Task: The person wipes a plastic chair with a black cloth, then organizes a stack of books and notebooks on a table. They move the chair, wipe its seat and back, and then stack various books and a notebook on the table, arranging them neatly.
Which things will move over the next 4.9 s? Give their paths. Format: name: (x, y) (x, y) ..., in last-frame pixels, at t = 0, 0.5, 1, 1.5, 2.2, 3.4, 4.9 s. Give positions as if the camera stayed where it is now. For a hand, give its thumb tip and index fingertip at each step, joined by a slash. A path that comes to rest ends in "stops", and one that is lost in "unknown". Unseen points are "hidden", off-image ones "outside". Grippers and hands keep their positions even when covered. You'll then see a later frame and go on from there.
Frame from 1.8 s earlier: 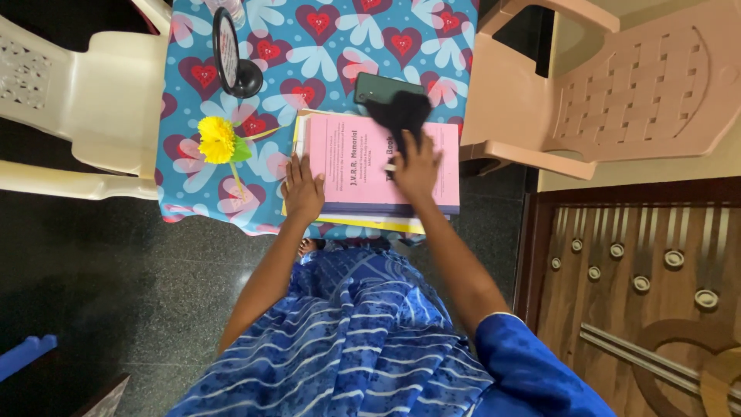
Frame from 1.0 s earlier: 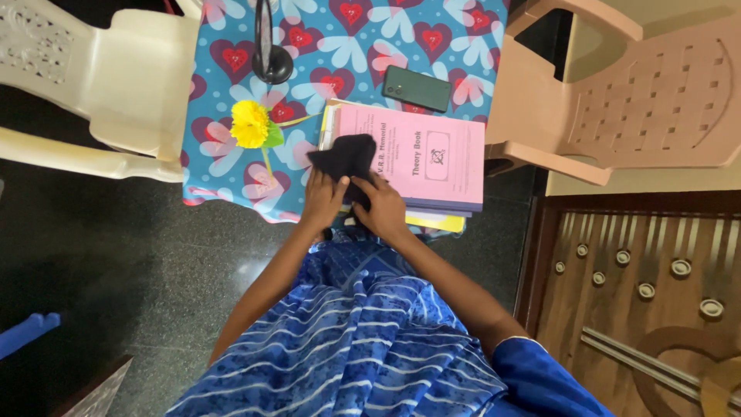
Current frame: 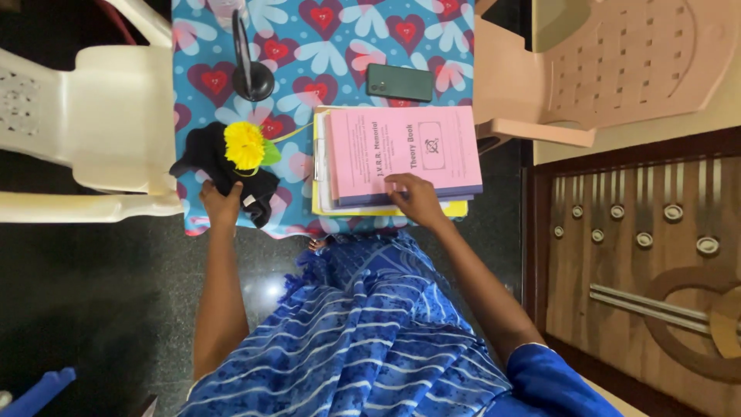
dark green smartphone: (399, 82) (399, 82) (387, 78) (323, 78) stops
left hand: (241, 183)/(207, 176) (341, 172)/(333, 149) (380, 156)/(345, 116) (380, 156)/(343, 117) (365, 166)/(349, 117) (356, 165)/(348, 119) (355, 167)/(347, 120)
right hand: (390, 192)/(388, 179) (430, 96)/(437, 78) (396, 101)/(412, 67) (347, 101)/(346, 67) (349, 292)/(322, 289) (295, 326)/(275, 313) (322, 285)/(303, 277)

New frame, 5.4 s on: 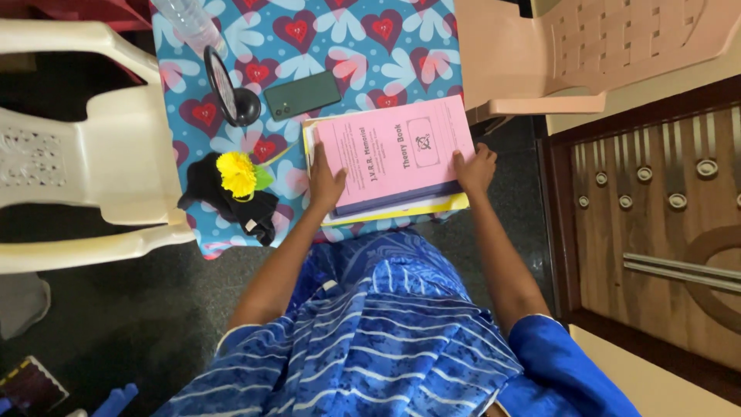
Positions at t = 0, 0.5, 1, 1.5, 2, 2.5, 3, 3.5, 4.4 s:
stack of pink theory books: (394, 154) (393, 157) (396, 155) (404, 162) (396, 129) (403, 141) (406, 144) (403, 133) (396, 48)
left hand: (345, 170)/(319, 143) (342, 157)/(309, 145) (338, 152)/(316, 147) (321, 132)/(322, 145) (298, 129)/(310, 119) (310, 113)/(323, 116) (315, 125)/(328, 124) (333, 142)/(320, 126) (344, 55)/(325, 60)
right hand: (456, 154)/(477, 146) (448, 160)/(462, 166) (455, 148)/(466, 157) (465, 159)/(466, 157) (512, 118)/(482, 99) (484, 126)/(474, 129) (481, 130)/(466, 134) (494, 133)/(485, 120) (451, 36)/(463, 55)

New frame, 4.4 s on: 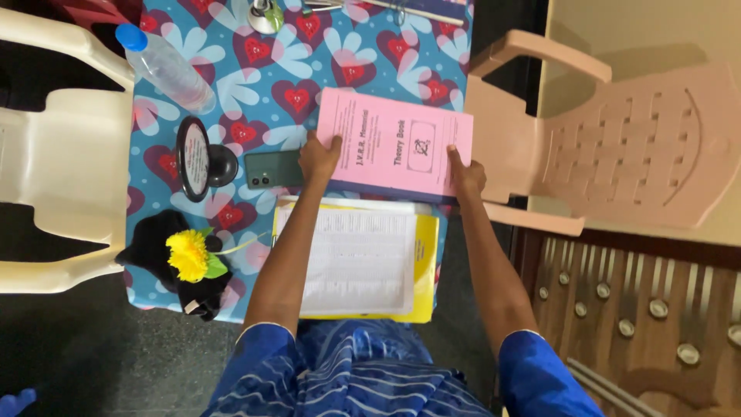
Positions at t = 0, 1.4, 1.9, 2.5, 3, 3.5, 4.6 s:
black cloth: (171, 261) (173, 249) (208, 227) outside outside outside hidden
stack of pink theory books: (394, 145) (380, 139) stops
left hand: (339, 137)/(319, 134) (163, 328)/(150, 314) (90, 352)/(79, 339) outside outside outside outside
right hand: (451, 148)/(459, 162) (167, 329)/(158, 298) (181, 275)/(191, 259) outside outside outside (22, 399)/(18, 387)

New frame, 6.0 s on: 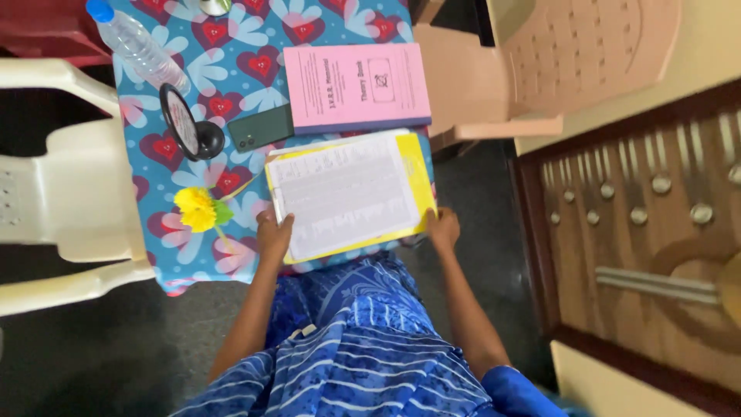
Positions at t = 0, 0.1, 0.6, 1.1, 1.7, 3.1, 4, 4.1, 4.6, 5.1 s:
stack of pink theory books: (357, 88) (357, 88) (357, 88) (357, 88) (357, 88) (355, 86) (347, 93) (350, 117) (360, 184) (362, 186)
yellow clipboard with papers: (351, 198) (355, 194) (404, 128) (377, 8) (362, 65) stops
left hand: (291, 215)/(269, 212) (293, 213)/(279, 213) (305, 164)/(285, 156) (291, 181)/(267, 181) (300, 192)/(280, 186) (313, 135)/(285, 128) (291, 123)/(284, 136) (298, 158)/(285, 168) (313, 237)/(299, 239) (315, 192)/(285, 200)
right hand: (430, 207)/(438, 208) (434, 201)/(439, 207) (468, 151)/(456, 150) (439, 41)/(427, 42) (415, 130)/(415, 131) (424, 111)/(432, 108) (414, 111)/(415, 125) (419, 135)/(420, 149) (425, 201)/(433, 203) (422, 180)/(426, 189)

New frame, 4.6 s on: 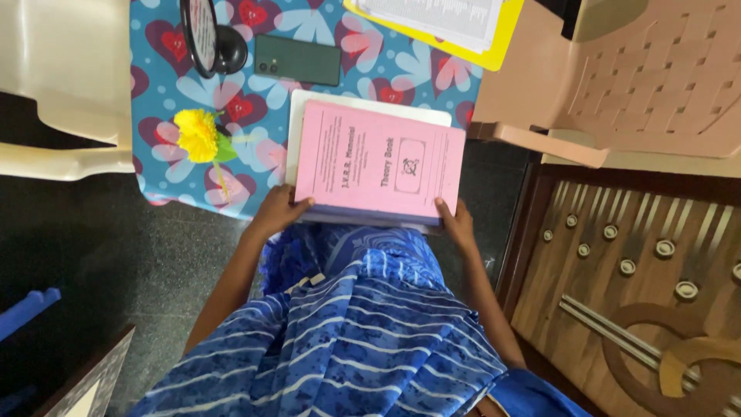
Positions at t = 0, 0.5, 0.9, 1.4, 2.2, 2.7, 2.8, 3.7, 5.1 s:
stack of pink theory books: (380, 163) (380, 168) (381, 179) (400, 171) (389, 204) (386, 209) (386, 209) (388, 187) (382, 149)
beige workshop book: (376, 170) (376, 170) (368, 232) (374, 216) (390, 176) (387, 184) (388, 184) (394, 165) (390, 86)
left hand: (314, 203)/(299, 197) (329, 151)/(295, 146) (332, 151)/(302, 149) (329, 145)/(312, 115) (294, 146)/(311, 136) (287, 152)/(303, 159) (288, 152)/(304, 157) (305, 179)/(299, 143) (314, 136)/(293, 122)
right hand: (439, 201)/(445, 202) (444, 176)/(443, 184) (456, 178)/(450, 186) (500, 169)/(494, 150) (489, 189)/(480, 183) (486, 190)/(478, 185) (486, 191)/(478, 185) (482, 182)/(466, 169) (487, 156)/(470, 142)

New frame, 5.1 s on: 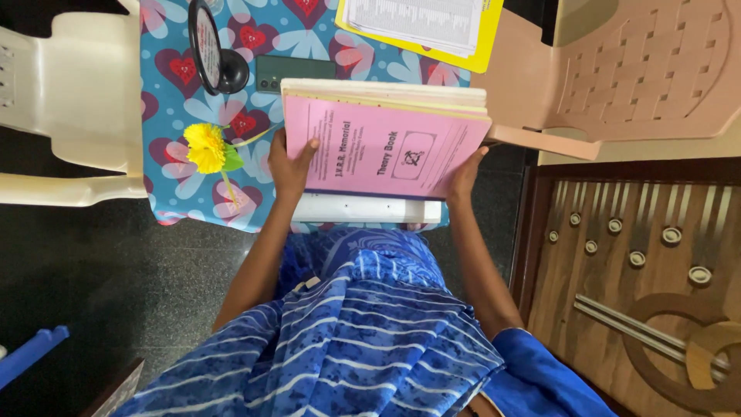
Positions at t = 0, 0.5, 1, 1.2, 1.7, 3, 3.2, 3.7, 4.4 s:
stack of pink theory books: (382, 147) (385, 181) (376, 153) (380, 137) (398, 41) stops
beige workshop book: (384, 89) (392, 157) (379, 91) (384, 74) hidden hidden hidden hidden hidden
white file folder: (368, 210) (368, 210) (368, 210) (368, 210) (368, 210) (375, 171) (384, 160) (386, 192) (383, 152)
left hand: (317, 140)/(296, 130) (322, 192)/(301, 162) (326, 161)/(305, 144) (329, 139)/(307, 127) (343, 46)/(320, 25) (318, 143)/(295, 142) (317, 136)/(305, 127) (299, 185)/(302, 173) (321, 139)/(302, 144)
right hand: (483, 152)/(466, 142) (477, 171)/(470, 160) (472, 130)/(459, 139) (474, 110)/(465, 120) (463, 25)/(470, 38) (455, 159)/(444, 169) (477, 155)/(465, 152) (496, 193)/(462, 199) (453, 169)/(449, 168)

